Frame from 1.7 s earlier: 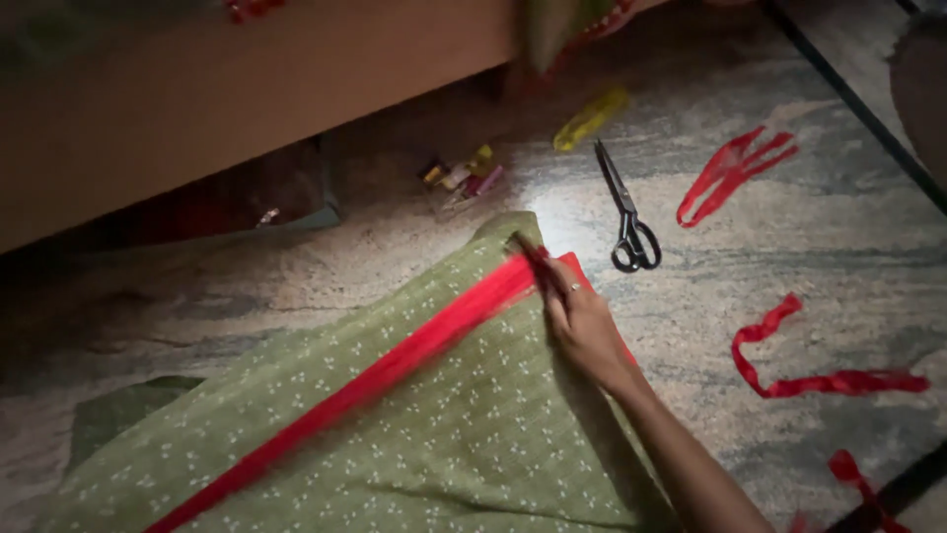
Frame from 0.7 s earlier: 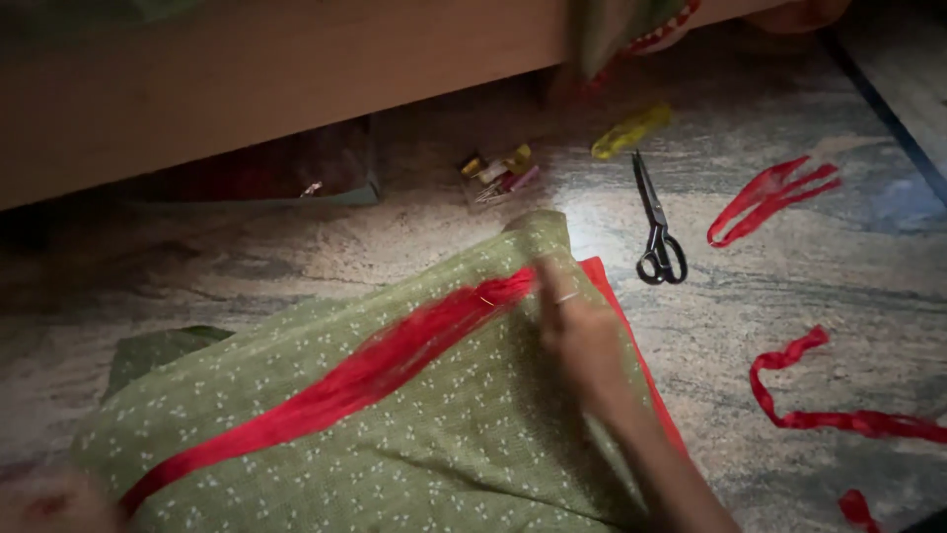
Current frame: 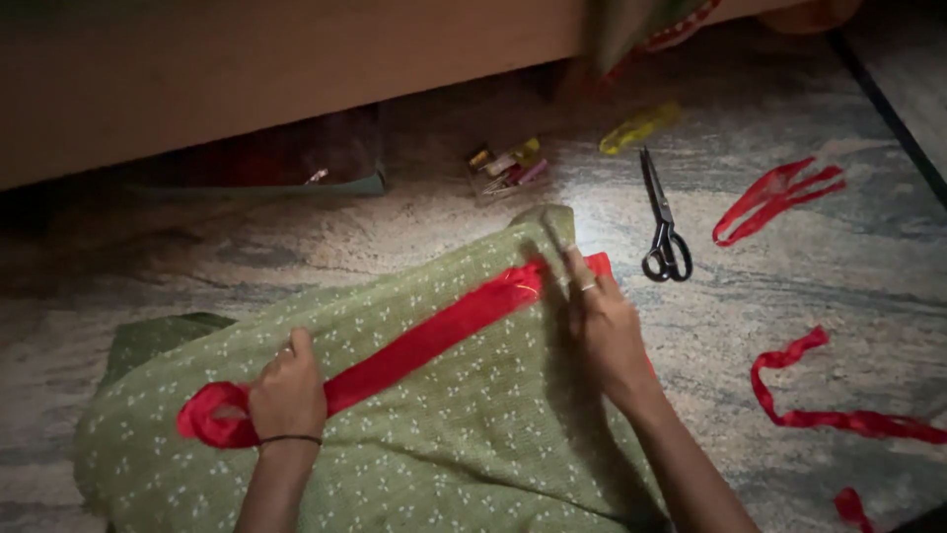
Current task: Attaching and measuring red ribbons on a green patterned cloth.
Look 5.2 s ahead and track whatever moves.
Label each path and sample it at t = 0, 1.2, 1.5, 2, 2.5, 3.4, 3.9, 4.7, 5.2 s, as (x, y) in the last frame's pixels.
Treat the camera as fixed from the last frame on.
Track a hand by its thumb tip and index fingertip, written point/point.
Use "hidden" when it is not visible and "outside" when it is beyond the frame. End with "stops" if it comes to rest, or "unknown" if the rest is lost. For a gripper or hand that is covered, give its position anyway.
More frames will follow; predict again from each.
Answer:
brown comb: (564, 255) (535, 266) (529, 272) (546, 261) (448, 313) (551, 287) (534, 288) (573, 277) (594, 273)
right hand: (565, 302)/(552, 257) (561, 291)/(554, 245) (559, 296)/(540, 252) (564, 291)/(553, 239) (507, 336)/(469, 293) (572, 323)/(557, 286) (573, 315)/(557, 280) (588, 310)/(578, 271) (599, 301)/(603, 274)

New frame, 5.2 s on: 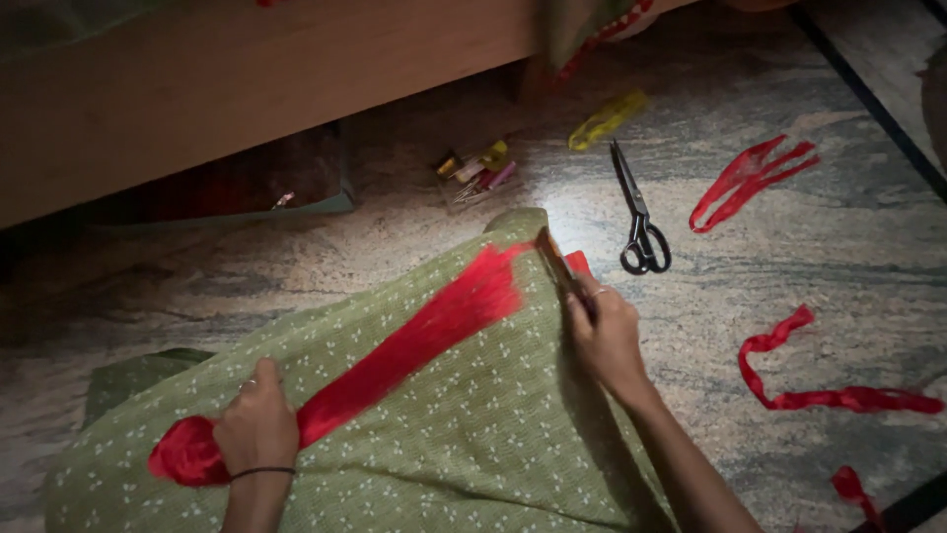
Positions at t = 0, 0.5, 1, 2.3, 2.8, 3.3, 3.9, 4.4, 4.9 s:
long red silk thread bundle: (352, 389) (353, 389) (351, 392) (325, 417) (270, 450) (175, 508) (268, 426) (362, 377) (370, 378)
brown comb: (565, 274) (556, 275) (572, 261) (514, 440) (514, 440) (514, 440) (514, 440) (499, 448) (549, 267)
left hand: (276, 392)/(269, 380) (278, 391)/(270, 380) (276, 389)/(271, 380) (73, 467)/(76, 455) unknown
right hand: (572, 302)/(574, 274) (569, 302)/(571, 269) (574, 292)/(580, 264) (593, 285)/(586, 278) (602, 270)/(598, 268) (114, 511)/(88, 442) (510, 324)/(504, 328) (519, 445)/(506, 421) (548, 289)/(553, 283)

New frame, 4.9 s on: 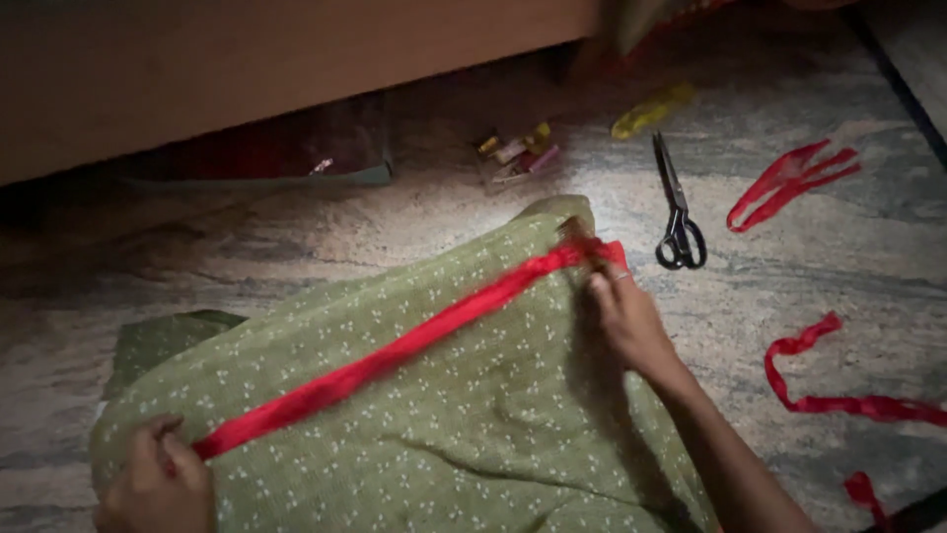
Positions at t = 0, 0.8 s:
long red silk thread bundle: (400, 351) (380, 345)
left hand: (166, 439)/(176, 434) (134, 470)/(147, 443)
right hand: (590, 280)/(593, 275) (612, 284)/(617, 278)

